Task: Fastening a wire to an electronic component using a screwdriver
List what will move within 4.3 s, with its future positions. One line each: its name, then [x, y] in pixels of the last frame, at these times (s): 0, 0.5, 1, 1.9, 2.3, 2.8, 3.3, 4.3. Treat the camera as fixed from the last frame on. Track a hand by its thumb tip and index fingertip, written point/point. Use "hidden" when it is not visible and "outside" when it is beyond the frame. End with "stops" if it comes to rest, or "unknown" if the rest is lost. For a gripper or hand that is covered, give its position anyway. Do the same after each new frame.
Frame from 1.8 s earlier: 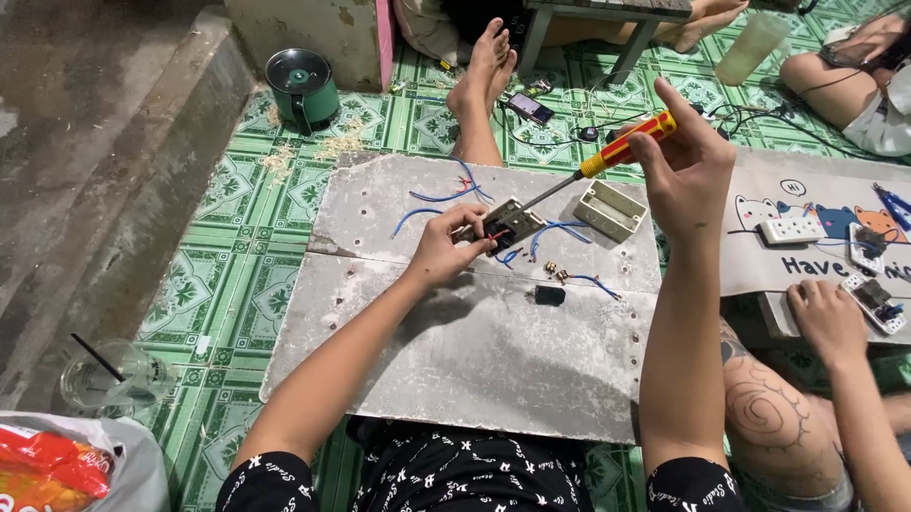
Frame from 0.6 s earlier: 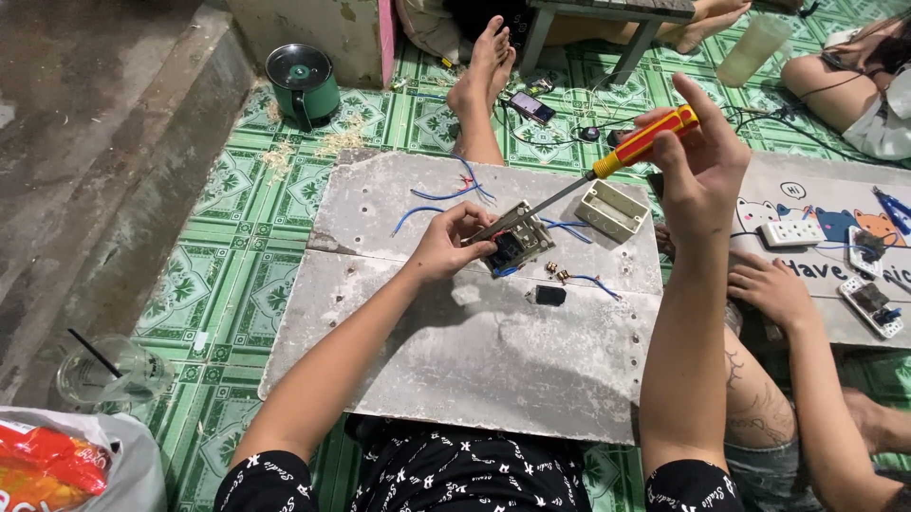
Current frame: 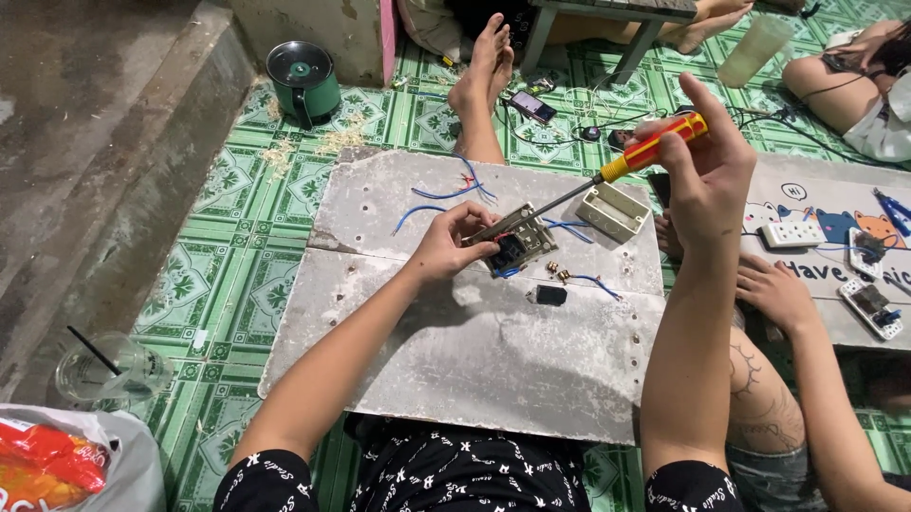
red and yellow screwdriver: [596, 179] [594, 182] [595, 181] [598, 193] [610, 259] [610, 316] [611, 327] [606, 333]
beige switch plate with wires: [517, 239] [518, 243] [518, 243] [514, 237] [500, 235] [507, 267] [504, 276] [488, 293]
left hand: [499, 247]/[489, 228] [500, 250]/[489, 231] [500, 250]/[490, 232] [495, 245]/[483, 233] [492, 248]/[484, 226] [494, 274]/[498, 250] [488, 277]/[496, 249] [486, 270]/[500, 249]
right hand: [669, 131]/[686, 76] [664, 131]/[686, 72] [666, 135]/[685, 73] [646, 181]/[662, 142] [649, 291]/[638, 256] [637, 347]/[628, 314] [646, 358]/[632, 328] [655, 364]/[628, 335]

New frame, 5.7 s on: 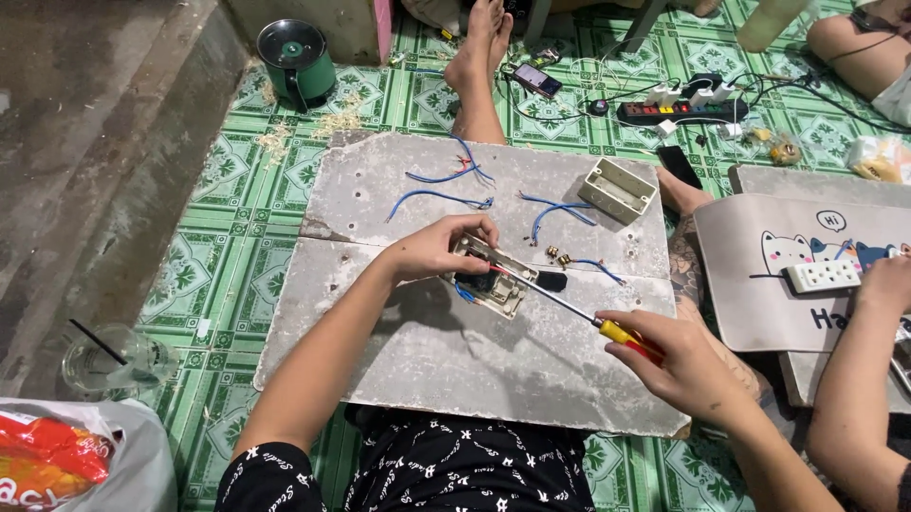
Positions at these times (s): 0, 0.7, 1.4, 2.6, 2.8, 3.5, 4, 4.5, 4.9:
red and yellow screwdriver: [592, 321] [586, 324] [588, 332] [581, 329] [581, 327] [578, 332] [575, 335] [571, 337] [577, 345]
left hand: [491, 267]/[492, 251] [496, 276]/[500, 253] [497, 279]/[497, 263] [500, 279]/[501, 276] [495, 273]/[496, 270] [497, 277]/[497, 274] [498, 281]/[497, 277] [498, 277]/[499, 270] [500, 287]/[498, 280]
right hand: [609, 351]/[596, 315] [603, 352]/[589, 319] [598, 355]/[582, 322] [594, 352]/[577, 322] [593, 353]/[580, 321] [584, 354]/[574, 326] [583, 353]/[570, 333] [581, 359]/[569, 331] [590, 359]/[567, 336]

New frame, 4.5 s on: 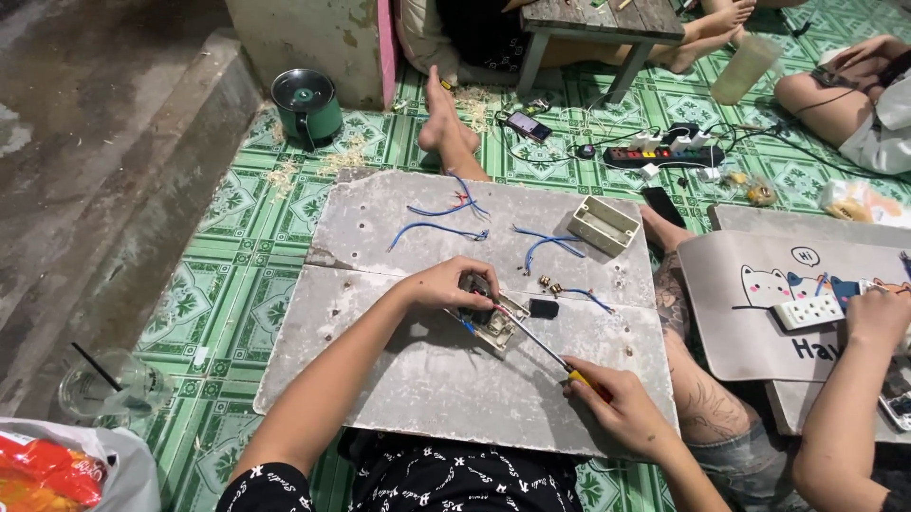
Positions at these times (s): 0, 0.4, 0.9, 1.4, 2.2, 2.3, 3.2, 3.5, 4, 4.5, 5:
red and yellow screwdriver: [564, 364] [570, 372] [572, 377] [576, 361] [574, 345] [574, 348] [590, 351] [615, 310] [589, 244] [560, 250] [559, 251]
beige switch plate with wires: [488, 314] [489, 323] [492, 321] [491, 312] [485, 307] [484, 308] [488, 292] [482, 279] [467, 253] [453, 239] [487, 276]
left hand: [494, 305]/[495, 298] [496, 315]/[494, 308] [496, 319]/[495, 313] [490, 305]/[494, 296] [485, 289]/[491, 285] [488, 290]/[490, 287] [486, 282]/[486, 270] [468, 257]/[478, 256] [457, 227]/[468, 231] [444, 227]/[446, 221] [482, 266]/[491, 255]
right hand: [574, 386]/[562, 359] [582, 385]/[560, 364] [591, 387]/[562, 371] [592, 397]/[563, 354] [591, 372]/[573, 340] [589, 375]/[569, 341] [611, 359]/[579, 336] [632, 325]/[610, 298] [594, 265]/[587, 241] [569, 270]/[566, 253] [521, 271]/[520, 250]

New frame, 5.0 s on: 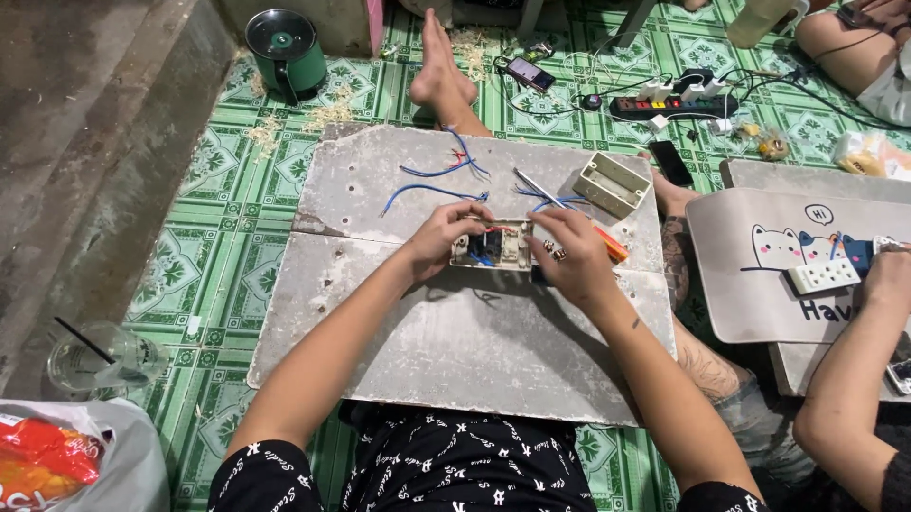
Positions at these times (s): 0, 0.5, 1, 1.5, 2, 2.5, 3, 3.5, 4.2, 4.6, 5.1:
beige switch plate with wires: [491, 243] [499, 263] [498, 263] [496, 262] [482, 246] [476, 238] [480, 244] [477, 247] [477, 250] [475, 247] [483, 248]
left hand: [486, 232]/[495, 220] [497, 264]/[507, 240] [498, 263]/[507, 240] [498, 261]/[507, 238] [482, 236]/[488, 220] [479, 236]/[481, 209] [468, 247]/[490, 216] [478, 262]/[495, 229] [472, 259]/[473, 251] [475, 256]/[475, 250] [479, 245]/[477, 247]
right hand: [528, 237]/[527, 214] [513, 248]/[512, 244] [514, 251]/[509, 242] [514, 248]/[508, 242] [539, 232]/[532, 222] [514, 253]/[508, 239] [492, 264]/[484, 256] [481, 267]/[474, 266] [485, 248]/[475, 240] [485, 246]/[477, 236] [498, 249]/[493, 223]

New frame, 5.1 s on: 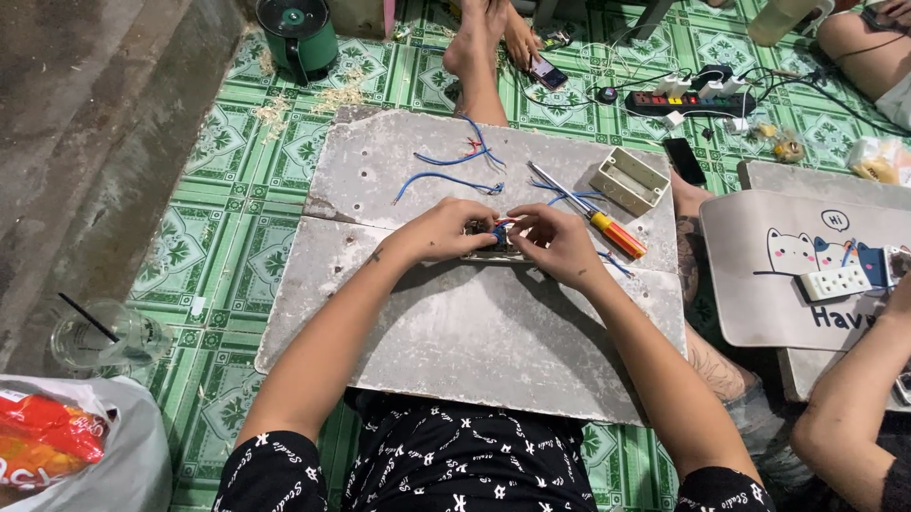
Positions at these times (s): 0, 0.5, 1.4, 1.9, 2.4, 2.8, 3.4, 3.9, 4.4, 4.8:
left hand: [494, 236]/[491, 237] [492, 231]/[490, 231] [500, 232]/[509, 218] [498, 234]/[509, 228] [497, 222]/[507, 227] [503, 232]/[510, 236] [503, 239]/[505, 239] [489, 251]/[500, 238] [497, 247]/[493, 245] [495, 242]/[488, 247]
right hand: [512, 241]/[508, 214] [507, 239]/[503, 212] [509, 226]/[505, 209] [510, 223]/[509, 210] [507, 228]/[505, 215] [530, 228]/[516, 215] [519, 240]/[520, 233] [516, 236]/[514, 229] [511, 234]/[510, 229] [509, 237]/[507, 232]

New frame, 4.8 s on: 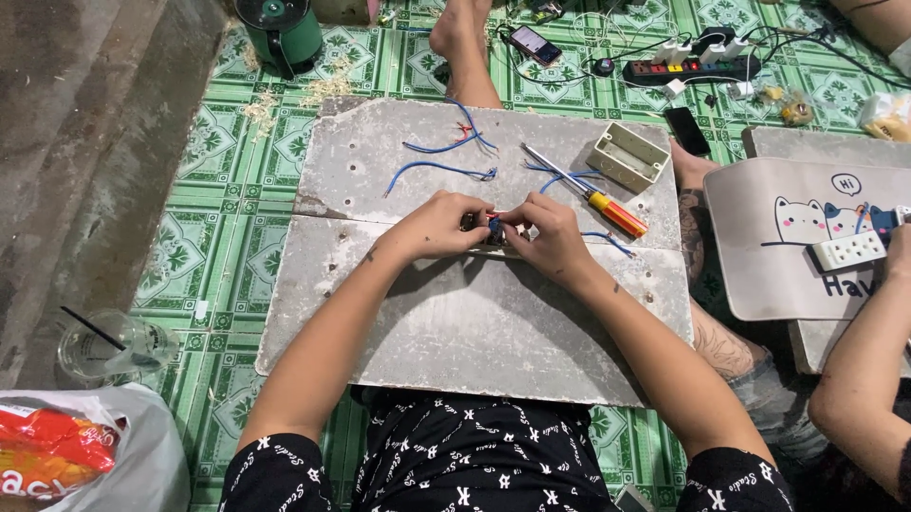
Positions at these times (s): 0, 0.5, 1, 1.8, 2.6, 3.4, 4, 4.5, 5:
right hand: [504, 224]/[502, 219] [509, 233]/[508, 225] [506, 237]/[502, 231] [509, 235]/[497, 233] [513, 234]/[500, 233] [546, 199]/[541, 195] [558, 213]/[556, 209] [530, 254]/[532, 247] [531, 250]/[531, 245]

